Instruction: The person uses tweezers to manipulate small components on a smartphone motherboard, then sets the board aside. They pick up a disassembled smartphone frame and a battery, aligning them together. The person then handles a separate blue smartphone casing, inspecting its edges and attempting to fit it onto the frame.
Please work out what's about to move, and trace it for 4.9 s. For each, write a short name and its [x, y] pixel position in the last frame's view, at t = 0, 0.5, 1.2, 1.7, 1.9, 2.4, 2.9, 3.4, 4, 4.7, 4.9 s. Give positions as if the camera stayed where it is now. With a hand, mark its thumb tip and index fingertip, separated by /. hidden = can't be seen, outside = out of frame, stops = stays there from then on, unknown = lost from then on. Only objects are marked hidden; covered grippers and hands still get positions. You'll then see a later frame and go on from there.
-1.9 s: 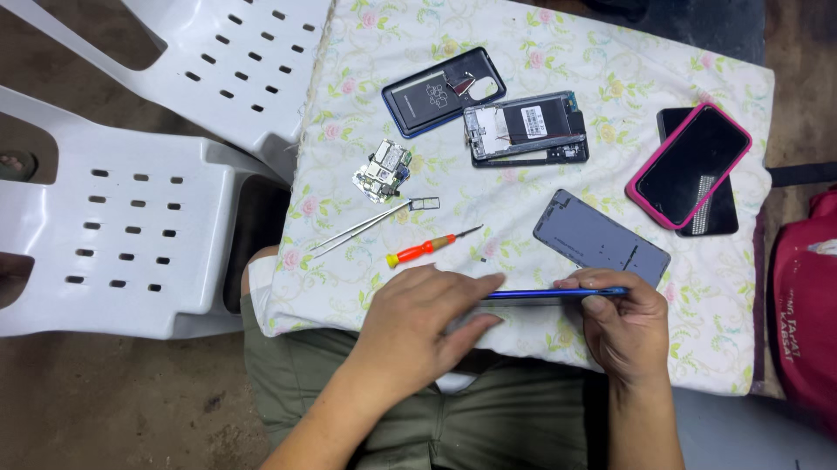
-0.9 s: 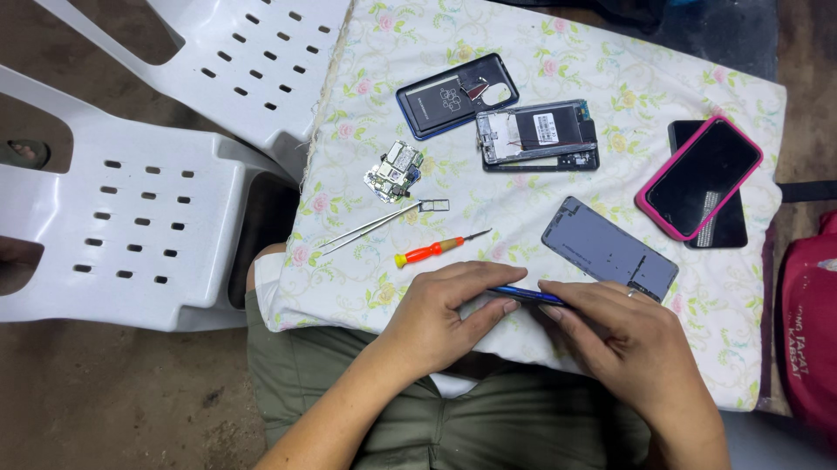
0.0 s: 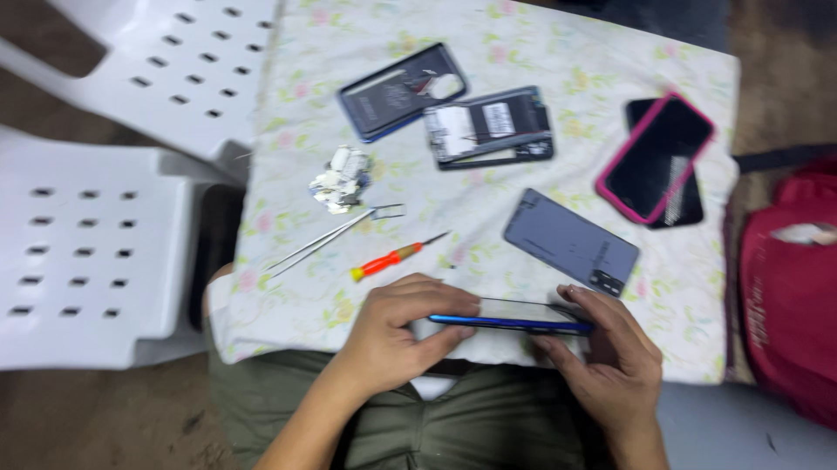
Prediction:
blue-edged smartphone: [510, 320] [510, 316] [511, 322] [513, 322] [513, 320] [446, 253] [427, 235] [493, 307] [491, 316] [491, 309] [491, 309]
left hand: [466, 334]/[471, 308] [463, 333]/[473, 309] [470, 339]/[471, 305] [469, 341]/[473, 306] [467, 336]/[473, 310] [401, 262]/[402, 243] [366, 248]/[375, 229] [457, 327]/[464, 300] [468, 335]/[470, 313] [457, 321]/[463, 301] [458, 322]/[462, 300]
right hand: [548, 336]/[576, 291] [735, 334]/[720, 315] [648, 323]/[646, 317] [571, 359]/[595, 318] [571, 349]/[596, 306] [597, 302]/[635, 246] [637, 274]/[650, 246] [554, 337]/[565, 291] [534, 327]/[535, 311] [562, 331]/[546, 306] [561, 331]/[546, 307]

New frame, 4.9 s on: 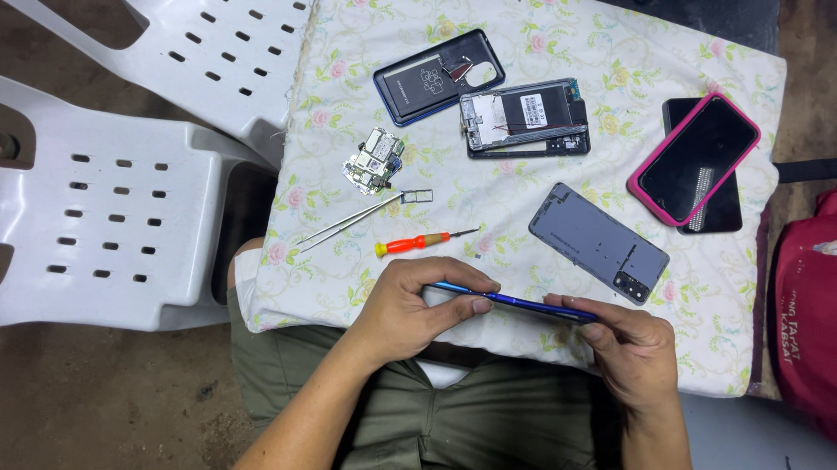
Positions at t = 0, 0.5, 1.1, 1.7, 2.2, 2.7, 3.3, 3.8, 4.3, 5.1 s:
blue-edged smartphone: [514, 300] [506, 298] [508, 296] [549, 292] [549, 285] [554, 283] [529, 275] [534, 267] [535, 260] [496, 215]
left hand: [482, 310]/[487, 289] [467, 296]/[473, 280] [471, 296]/[473, 279] [512, 350]/[526, 343] [507, 344]/[521, 335] [514, 346]/[522, 315] [562, 326]/[557, 301] [551, 311]/[560, 281] [539, 277]/[539, 246] [474, 208]/[474, 176]
right hand: [583, 327]/[569, 303] [596, 324]/[571, 296] [587, 310]/[580, 287] [591, 323]/[628, 226] [602, 342]/[655, 236] [580, 329]/[651, 249] [546, 336]/[629, 253] [540, 311]/[620, 268] [530, 291]/[617, 255] [482, 230]/[550, 184]

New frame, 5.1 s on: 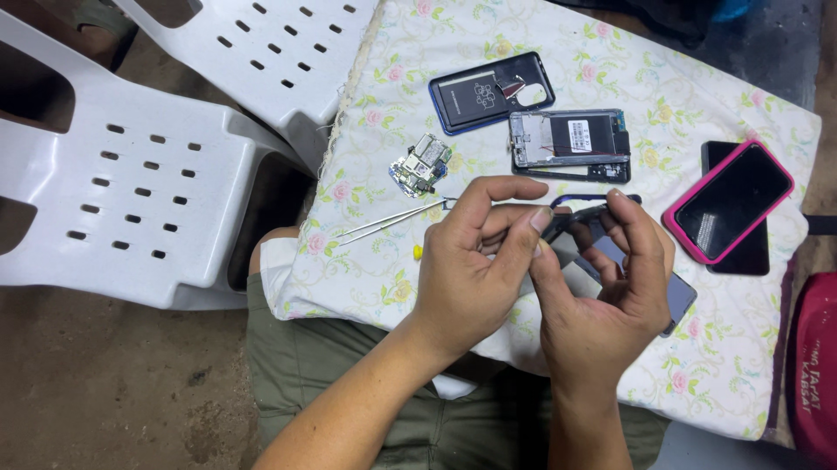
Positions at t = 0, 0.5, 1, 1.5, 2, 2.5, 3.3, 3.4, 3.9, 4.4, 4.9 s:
blue-edged smartphone: [556, 228] [574, 252] [579, 290] [596, 334] [637, 330] [589, 365] [536, 349] [524, 360] [529, 309] [533, 311] [542, 334]
left hand: [540, 218]/[540, 189] [583, 273]/[571, 216] [578, 305]/[586, 277] [586, 348]/[612, 319] [621, 338]/[641, 316] [600, 386]/[616, 361] [531, 379]/[548, 334] [512, 376]/[544, 342] [444, 290]/[465, 265] [459, 294]/[483, 281] [503, 349]/[516, 325]
right hand: [534, 242]/[610, 205] [539, 259]/[635, 225] [600, 310]/[661, 267] [664, 353]/[661, 340] [722, 358]/[718, 344] [623, 378]/[632, 357] [575, 349]/[579, 325] [567, 352]/[574, 330] [627, 328]/[612, 299] [625, 319]/[610, 301] [633, 336]/[616, 320]

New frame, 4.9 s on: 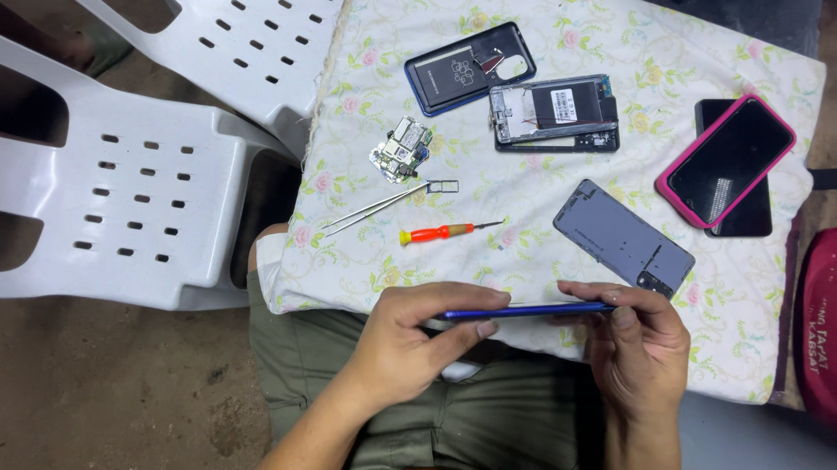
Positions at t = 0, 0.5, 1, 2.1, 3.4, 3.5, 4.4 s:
blue-edged smartphone: [530, 311] [549, 292] [550, 312] [550, 321] [547, 293] [544, 288] [562, 310]
left hand: [488, 327]/[500, 302] [515, 398]/[522, 307] [493, 319]/[504, 294] [549, 338]/[546, 308] [479, 295]/[483, 263] [473, 282]/[475, 258] [481, 306]/[479, 309]
right hand: [625, 306]/[608, 292] [627, 296]/[608, 257] [606, 338]/[597, 299] [595, 341]/[594, 324] [652, 318]/[618, 302] [637, 306]/[617, 283] [575, 310]/[581, 277]

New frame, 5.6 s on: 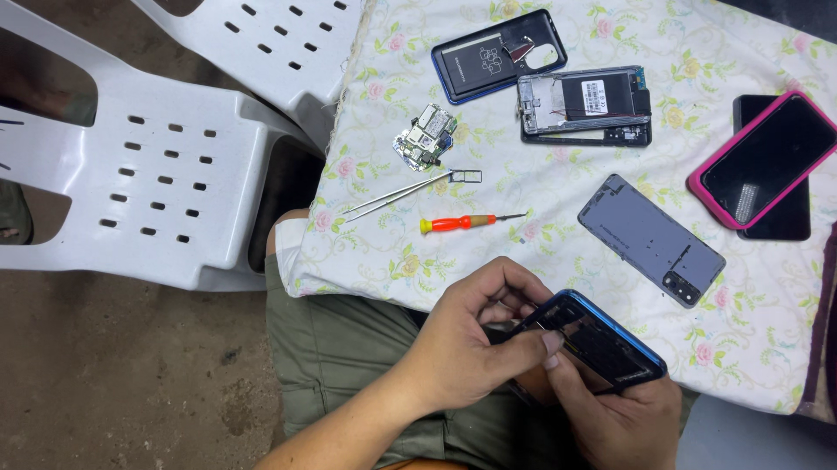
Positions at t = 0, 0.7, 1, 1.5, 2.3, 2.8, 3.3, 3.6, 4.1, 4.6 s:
blue-edged smartphone: [572, 355] [572, 354] [586, 347] [616, 350] [598, 324] [596, 327] [597, 333] [601, 342] [594, 362] [575, 376]
left hand: [552, 340]/[547, 305] [550, 343]/[548, 306] [546, 354]/[523, 361] [565, 333]/[556, 362] [573, 307]/[589, 253] [565, 298]/[579, 260] [555, 296]/[570, 276] [550, 323]/[569, 295] [552, 322]/[570, 303] [541, 324]/[557, 318]
right hand: [552, 356]/[563, 326] [568, 350]/[564, 328] [578, 339]/[576, 316] [629, 398]/[602, 270] [558, 354]/[622, 271] [549, 354]/[623, 272] [547, 360]/[627, 277] [555, 370]/[627, 276] [557, 387]/[604, 294] [565, 411]/[581, 312]

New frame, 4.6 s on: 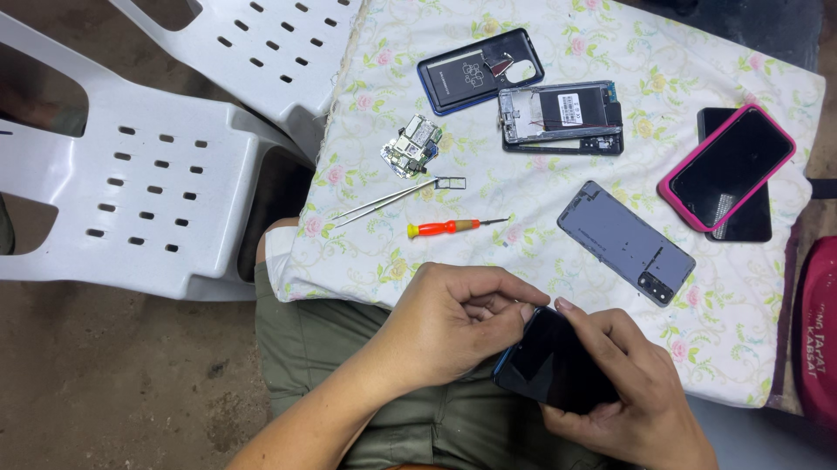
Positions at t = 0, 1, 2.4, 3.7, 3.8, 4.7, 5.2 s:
blue-edged smartphone: [557, 366] [576, 329] [556, 285] [555, 286] [549, 289] [536, 311] [537, 319]
left hand: [523, 316]/[539, 310] [511, 325]/[530, 309] [541, 285]/[541, 251] [536, 258]/[551, 245] [532, 259]/[541, 245] [502, 292]/[514, 270] [495, 310]/[508, 292]
right hand: [550, 403]/[561, 305] [572, 359]/[596, 267] [589, 240]/[592, 208] [514, 317]/[590, 209] [515, 321]/[590, 207] [489, 341]/[553, 247] [504, 342]/[531, 265]

